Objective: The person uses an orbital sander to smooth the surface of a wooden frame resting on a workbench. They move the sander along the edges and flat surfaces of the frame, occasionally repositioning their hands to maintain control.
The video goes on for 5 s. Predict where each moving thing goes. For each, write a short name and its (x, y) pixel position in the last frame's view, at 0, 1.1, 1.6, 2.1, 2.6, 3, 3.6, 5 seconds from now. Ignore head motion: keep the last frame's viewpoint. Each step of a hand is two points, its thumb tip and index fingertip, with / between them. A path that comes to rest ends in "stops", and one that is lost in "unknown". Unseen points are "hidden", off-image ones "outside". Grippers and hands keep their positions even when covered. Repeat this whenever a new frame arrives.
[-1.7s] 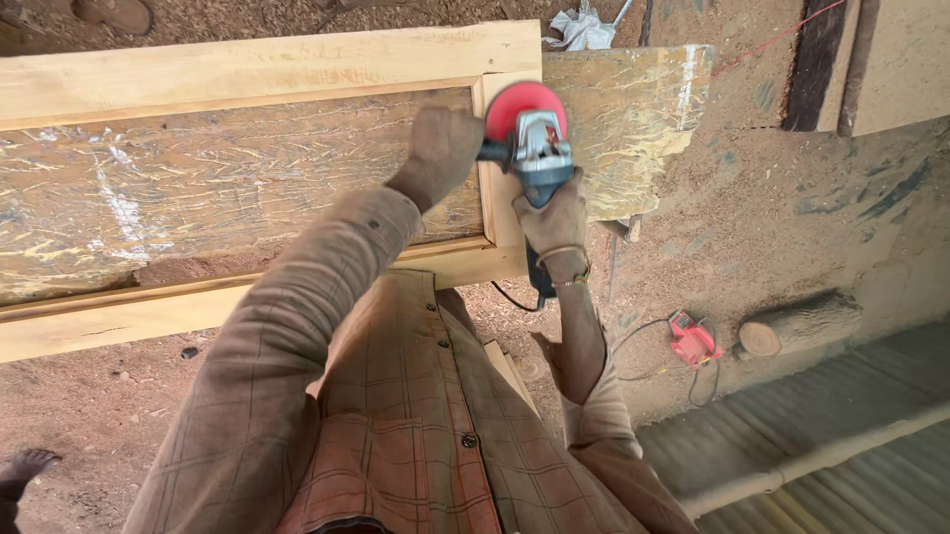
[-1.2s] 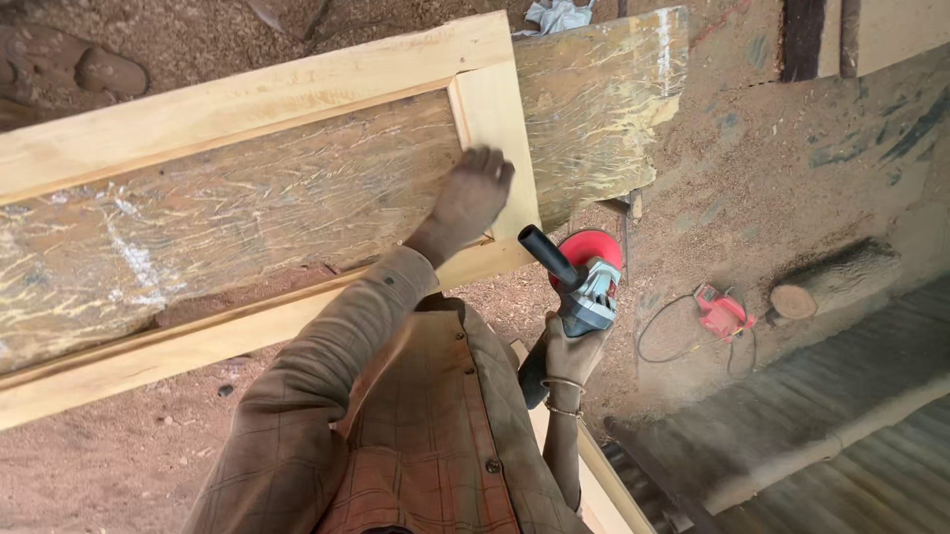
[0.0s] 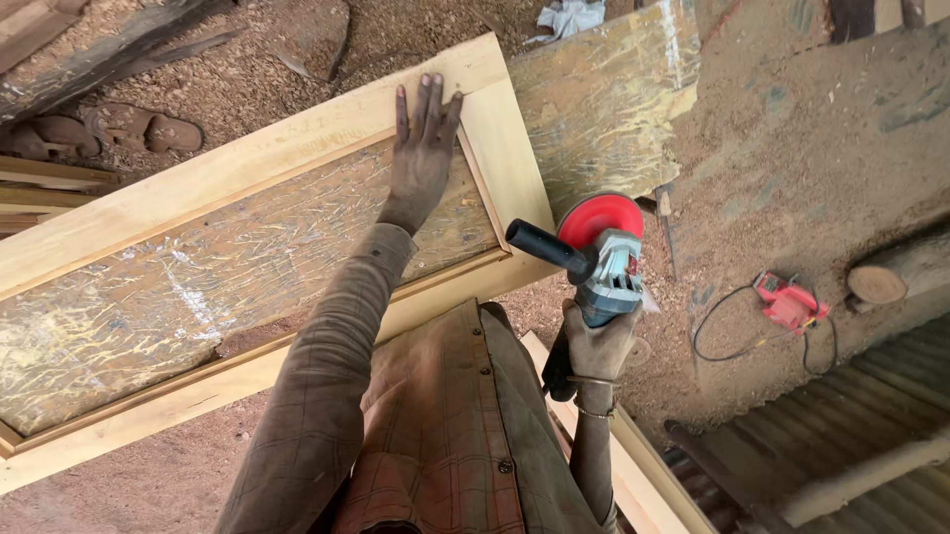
sander with red disc: (610, 274) (500, 112) (493, 167) (533, 296) (538, 245) (491, 200) (200, 266) (266, 257)
left hand: (429, 134)/(449, 93) (429, 116)/(426, 107) (425, 162)/(420, 158) (478, 262)/(480, 261) (487, 228)/(484, 231) (435, 197)/(433, 195) (173, 286)/(178, 284) (221, 272)/(225, 270)
right hand: (565, 304)/(617, 288) (488, 160)/(534, 126) (483, 215)/(526, 188) (514, 317)/(552, 308) (520, 282)/(558, 260) (484, 240)/(505, 208) (230, 307)/(235, 262) (284, 294)/(295, 253)

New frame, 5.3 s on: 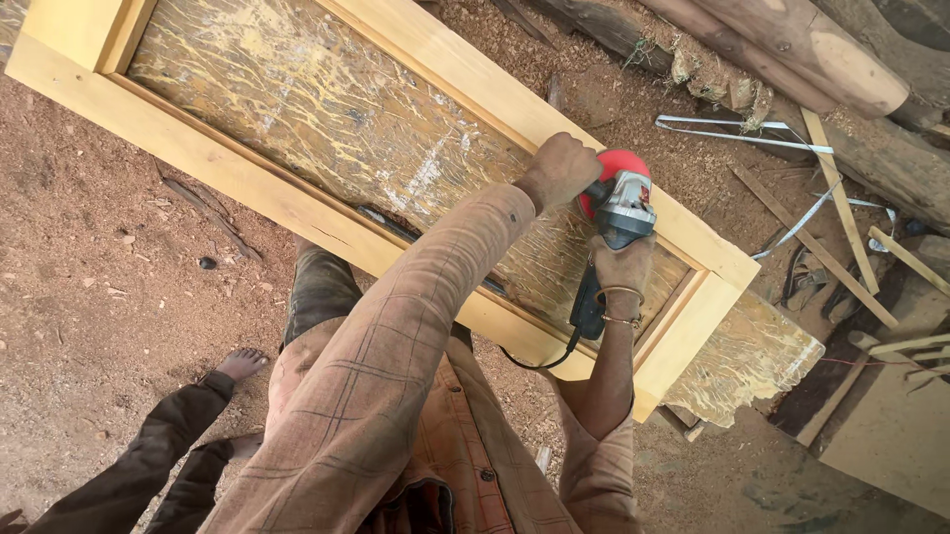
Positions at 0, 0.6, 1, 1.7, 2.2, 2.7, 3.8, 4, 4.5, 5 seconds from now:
sander with red disc: (625, 206) (434, 103) (253, 36) (434, 160) (600, 212) (619, 204) (291, 3) outside (87, 77) (50, 187)
left hand: (580, 177)/(576, 178) (363, 90)/(362, 89) (197, 50)/(183, 45) (375, 131)/(371, 124) (558, 173)/(558, 170) (569, 168)/(574, 162) (216, 12)/(217, 4) (161, 3)/outside (29, 104)/(24, 102) outside
right hand: (595, 238)/(633, 230) (410, 149)/(471, 124) (260, 95)/(298, 55) (409, 197)/(465, 182) (569, 234)/(604, 239) (587, 227)/(632, 231) (287, 59)/(336, 15) (236, 45)/outside (90, 124)/(124, 79) (74, 243)/(123, 194)

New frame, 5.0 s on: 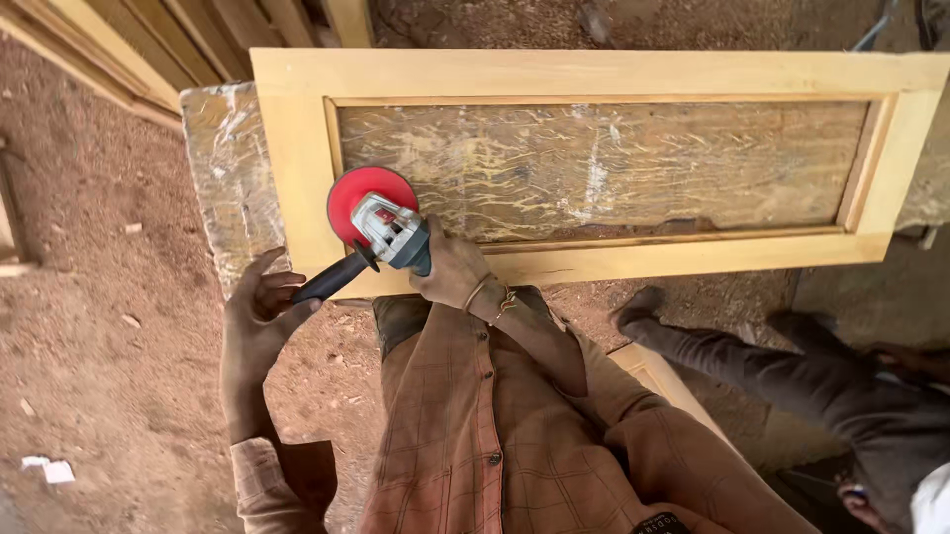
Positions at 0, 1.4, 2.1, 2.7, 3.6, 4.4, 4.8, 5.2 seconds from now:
sander with red disc: (390, 230) (946, 303) outside outside outside outside (943, 82) (740, 23)
left hand: (314, 295)/(284, 252) (846, 127)/(882, 72) (892, 127)/(896, 100) (935, 95)/outside (738, 117)/(731, 65) (679, 216)/(700, 187) (683, 223)/(700, 195) (685, 222)/(694, 199)
right hand: (420, 267)/(434, 215) (911, 306)/(926, 311) (936, 310)/(936, 318) (943, 314)/(946, 324) (931, 299)/(946, 300) outside (909, 109)/(944, 93) (727, 75)/(764, 40)

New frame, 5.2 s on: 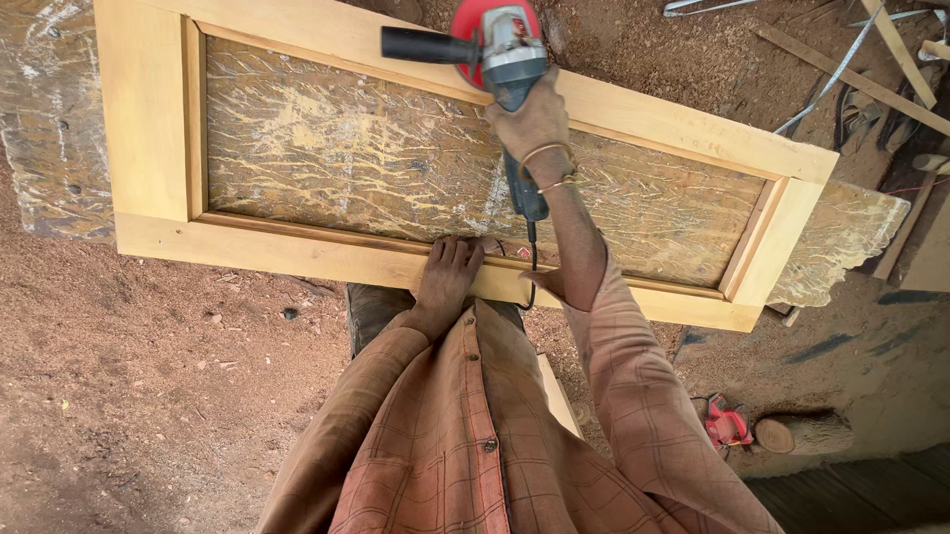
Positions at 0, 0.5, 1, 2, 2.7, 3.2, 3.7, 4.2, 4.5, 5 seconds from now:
sander with red disc: (509, 53) (548, 105) (836, 268) (675, 461) (684, 409) (661, 388) (635, 358) (661, 280) (673, 278) (676, 274)
light wooden frame: (475, 166) (475, 166) (454, 155) (556, 111) (491, 43) (473, 61) (539, 80) (562, 100) stops
left hand: (463, 270)/(472, 246) (446, 275)/(465, 242) (447, 277)/(462, 238) (585, 88)/(538, 163) outside outside (423, 173)/(433, 126) (364, 227)/(379, 160) (379, 222)/(393, 172) (417, 184)/(437, 141)
right hand: (496, 114)/(538, 78) (532, 159)/(578, 128) (788, 283)/(832, 286) (650, 450)/(653, 455) (661, 393)/(666, 398) (635, 382)/(645, 388) (613, 346)/(620, 357) (633, 291)/(651, 299) (639, 296)/(665, 301) (641, 290)/(671, 291)

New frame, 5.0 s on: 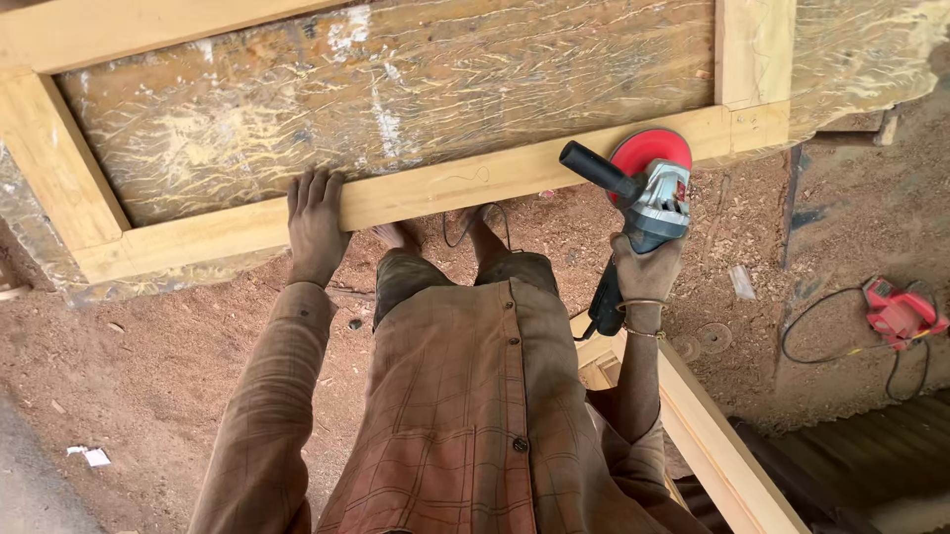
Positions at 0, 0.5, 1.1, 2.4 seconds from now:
sander with red disc: (656, 202) (580, 159) (370, 183) (645, 192)
left hand: (342, 217)/(335, 174) (359, 200)/(328, 143) (303, 213)/(291, 201) (576, 181)/(574, 187)
right hand: (614, 237)/(661, 222) (552, 199)/(599, 175) (377, 227)/(408, 189) (616, 228)/(664, 203)

